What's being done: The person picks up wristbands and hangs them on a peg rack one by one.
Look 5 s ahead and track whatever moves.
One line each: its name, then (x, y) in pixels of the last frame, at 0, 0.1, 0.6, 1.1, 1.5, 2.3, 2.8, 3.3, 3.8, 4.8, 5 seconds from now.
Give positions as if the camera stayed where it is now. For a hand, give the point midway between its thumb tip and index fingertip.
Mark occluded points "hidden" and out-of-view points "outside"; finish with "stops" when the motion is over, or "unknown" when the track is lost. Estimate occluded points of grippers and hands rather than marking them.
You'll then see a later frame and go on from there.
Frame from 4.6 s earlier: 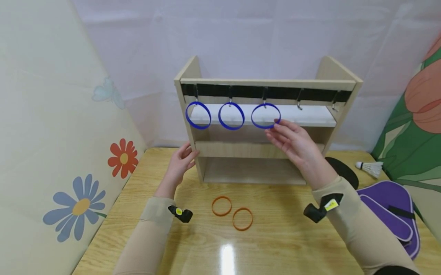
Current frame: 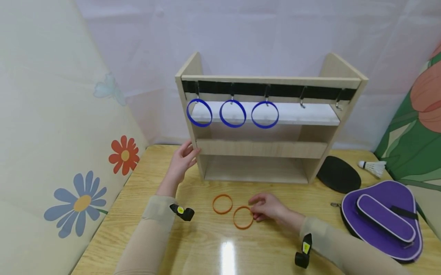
orange wristband: (243, 218) (243, 218) (243, 218) (243, 218) (244, 219) (253, 205) (260, 195) (268, 188) (274, 181) (291, 154) (295, 147)
right hand: (235, 205) (235, 206) (235, 208) (236, 208) (236, 209) (246, 196) (254, 188) (259, 179) (267, 174) (286, 151) (291, 146)

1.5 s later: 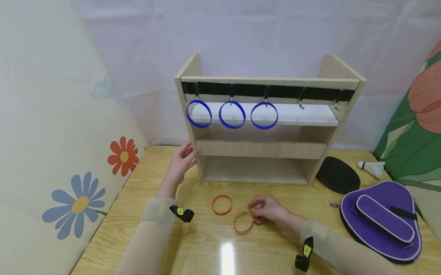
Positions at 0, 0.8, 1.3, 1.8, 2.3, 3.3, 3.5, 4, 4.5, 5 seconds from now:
orange wristband: (244, 220) (252, 206) (260, 196) (267, 188) (273, 182) (290, 155) (294, 148) (304, 130) (306, 115) (304, 115)
right hand: (236, 209) (246, 196) (253, 188) (259, 180) (267, 174) (286, 152) (291, 146) (299, 133) (300, 121) (298, 122)

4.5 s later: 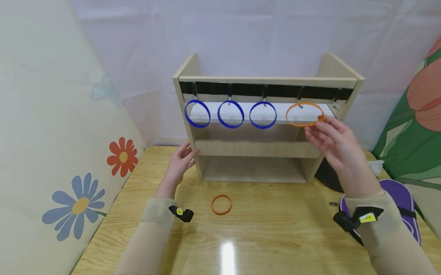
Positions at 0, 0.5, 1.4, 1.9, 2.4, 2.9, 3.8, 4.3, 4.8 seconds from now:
right hand: (298, 120) (297, 121) (290, 126) (282, 136) (262, 151) (242, 170) (228, 191) (221, 198) (218, 199)

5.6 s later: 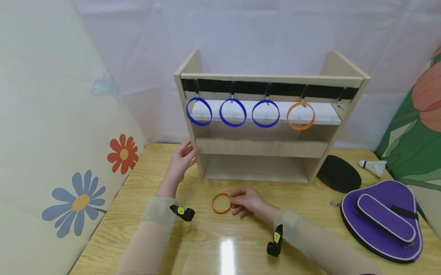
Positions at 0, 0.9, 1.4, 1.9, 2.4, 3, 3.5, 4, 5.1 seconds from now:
orange wristband: (222, 203) (224, 202) (230, 199) (243, 192) (258, 183) (279, 161) (299, 144) (327, 125) (339, 117)
right hand: (216, 198) (218, 199) (224, 195) (238, 188) (253, 181) (275, 161) (294, 147) (320, 131) (328, 125)

